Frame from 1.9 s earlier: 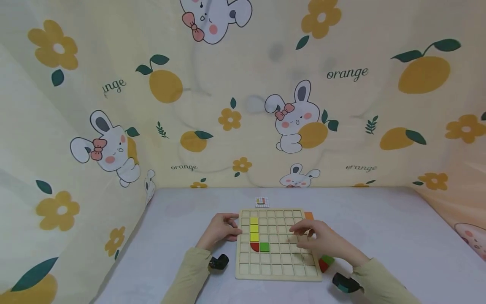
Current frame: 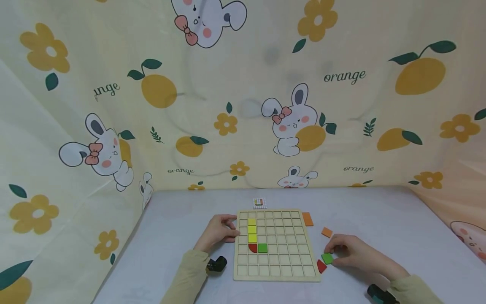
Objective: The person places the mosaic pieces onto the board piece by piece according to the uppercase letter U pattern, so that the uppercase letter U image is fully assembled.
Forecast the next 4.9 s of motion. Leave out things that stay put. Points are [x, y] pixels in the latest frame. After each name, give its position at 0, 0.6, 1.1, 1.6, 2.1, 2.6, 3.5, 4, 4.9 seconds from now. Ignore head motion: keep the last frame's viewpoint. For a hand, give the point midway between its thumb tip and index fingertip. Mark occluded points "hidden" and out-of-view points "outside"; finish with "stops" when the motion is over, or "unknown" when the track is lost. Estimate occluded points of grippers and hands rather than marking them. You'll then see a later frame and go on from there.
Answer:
green square tile: [327, 258] [319, 242] [285, 247] [273, 248] stops
right hand: [331, 257] [324, 241] [291, 245] [278, 248] [277, 247] [278, 246] [324, 258] [323, 261] [326, 256]

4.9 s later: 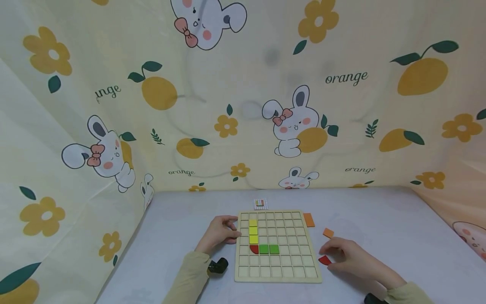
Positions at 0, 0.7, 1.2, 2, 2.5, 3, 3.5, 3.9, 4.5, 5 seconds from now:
red quarter-circle tile: [324, 260] [324, 259] [300, 249] [284, 249] stops
orange square tile: [329, 233] [329, 233] [329, 233] [329, 233] [329, 233] [329, 233] [329, 233] [329, 233] [328, 232] [320, 227]
right hand: [327, 259] [327, 258] [301, 249] [286, 248] [287, 246] [287, 244] [313, 228] [331, 228] [330, 233] [324, 227]

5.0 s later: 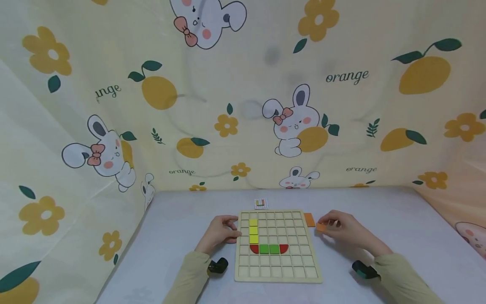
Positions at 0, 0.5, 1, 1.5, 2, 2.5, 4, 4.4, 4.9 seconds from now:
orange square tile: [320, 227] [287, 238] [284, 239] stops
orange square tile: [310, 223] [310, 223] [310, 223] [310, 223] [310, 223] hidden [311, 225] [312, 225] [297, 225]
right hand: [325, 227] [291, 237] [286, 238] [286, 238] [287, 237] [293, 226] [316, 224] [317, 224] [301, 225]

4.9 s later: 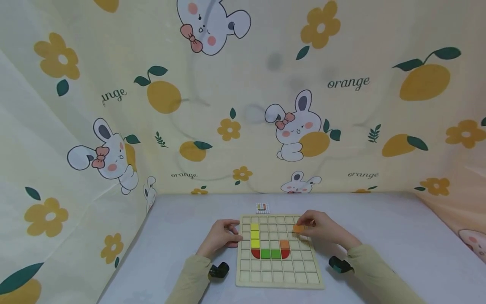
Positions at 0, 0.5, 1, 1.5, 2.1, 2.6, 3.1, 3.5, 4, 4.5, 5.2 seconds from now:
orange square tile: [298, 229] [284, 235] stops
orange square tile: [310, 220] [310, 220] [310, 220] [310, 220] [310, 220] [310, 220] [311, 220] [311, 216] [290, 223] [283, 228] [282, 227]
right hand: [303, 229] [289, 234] [289, 234] [288, 234] [299, 222] [316, 219] [316, 220] [315, 216] [295, 222] [290, 226] [288, 225]

